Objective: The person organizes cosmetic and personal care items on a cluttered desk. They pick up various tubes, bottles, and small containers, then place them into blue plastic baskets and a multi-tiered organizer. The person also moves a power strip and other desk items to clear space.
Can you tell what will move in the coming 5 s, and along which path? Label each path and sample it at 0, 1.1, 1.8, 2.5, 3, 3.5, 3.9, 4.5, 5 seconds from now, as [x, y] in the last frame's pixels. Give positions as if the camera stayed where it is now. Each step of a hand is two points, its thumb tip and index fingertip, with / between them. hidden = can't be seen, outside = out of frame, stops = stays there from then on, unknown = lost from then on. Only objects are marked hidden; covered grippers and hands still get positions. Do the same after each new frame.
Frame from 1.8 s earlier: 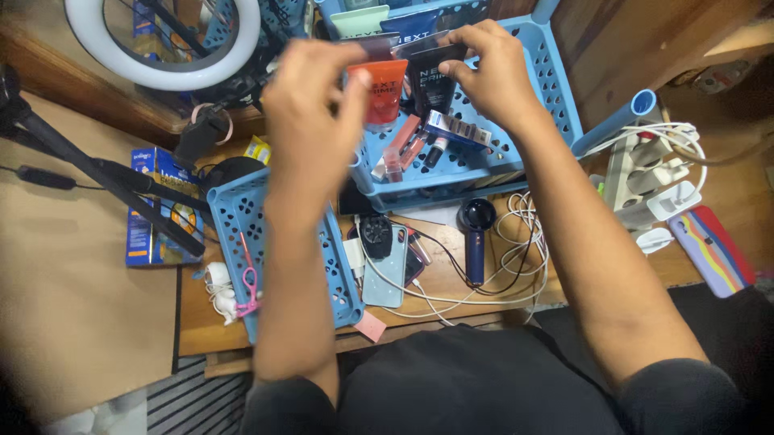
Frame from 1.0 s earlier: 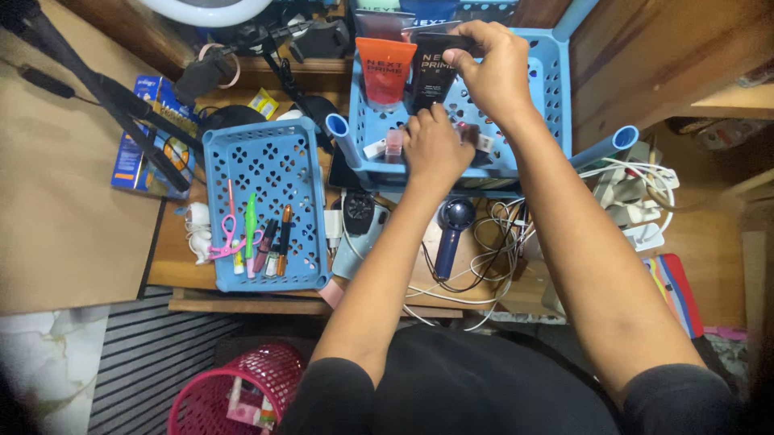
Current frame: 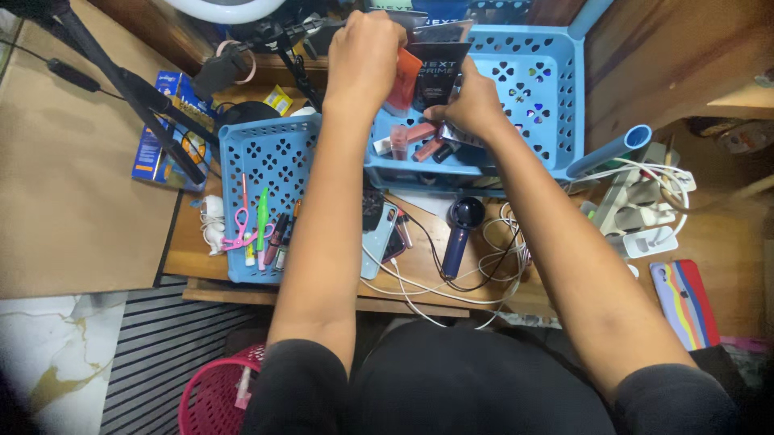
orange Next Prime tube: [404, 80] [397, 73] [397, 73] [397, 73] [396, 62] [396, 73] stops
dark maroon tube: [409, 23] [410, 35] [400, 35] [404, 29] [402, 28] [394, 35] stops
left hand: [394, 42]/[397, 41] [379, 73]/[398, 0] [368, 49]/[374, 36] [370, 47]/[377, 34] [378, 60]/[378, 25] [400, 89]/[379, 14] [422, 127]/[416, 110] [437, 122]/[432, 122] [445, 125]/[439, 136]
right hand: [429, 117]/[452, 59] [417, 123]/[454, 45] [419, 123]/[445, 64] [414, 109]/[449, 58] [415, 106]/[444, 59] [415, 107]/[439, 58] [424, 105]/[443, 56] [475, 110]/[477, 77] [457, 114]/[458, 88]

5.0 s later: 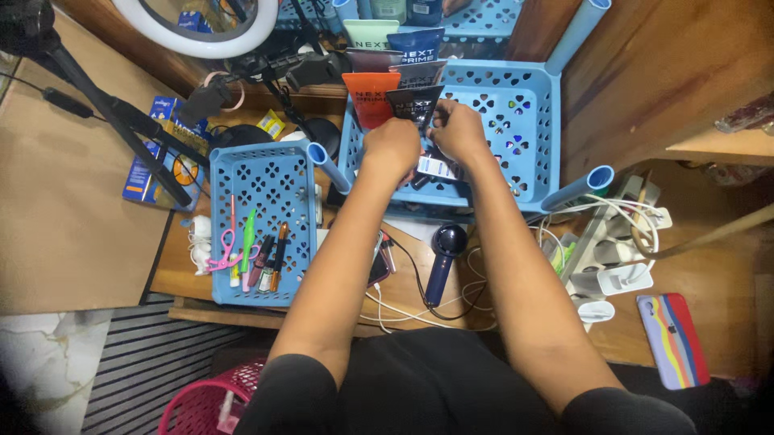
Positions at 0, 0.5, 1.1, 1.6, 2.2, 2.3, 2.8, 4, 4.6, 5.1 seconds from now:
black Next Prime tube: [415, 109] [412, 109] [422, 98] [424, 94] [419, 98] [417, 93] [414, 94] [467, 99] [471, 53] [464, 49]
orange Next Prime tube: [371, 99] [371, 99] [393, 78] [380, 88] [381, 89] [380, 85] [381, 83] [382, 100] stops
dark maroon tube: [373, 62] [373, 62] [376, 49] [393, 46] [393, 50] [392, 44] [395, 46] [398, 60] stops
left hand: [416, 144]/[411, 154] [406, 140]/[395, 142] [374, 89]/[377, 75] [360, 51]/[362, 53] [354, 60]/[363, 57] [356, 58]/[363, 58] [362, 70]/[364, 58] [366, 72]/[374, 68] stops
right hand: [429, 134]/[431, 110] [423, 135]/[434, 114] [418, 119]/[431, 94] [417, 123]/[430, 91] [407, 119]/[424, 94] [407, 116]/[425, 92] [405, 122]/[427, 94] [467, 104]/[486, 82] [478, 58]/[493, 42] [485, 85]/[509, 47]

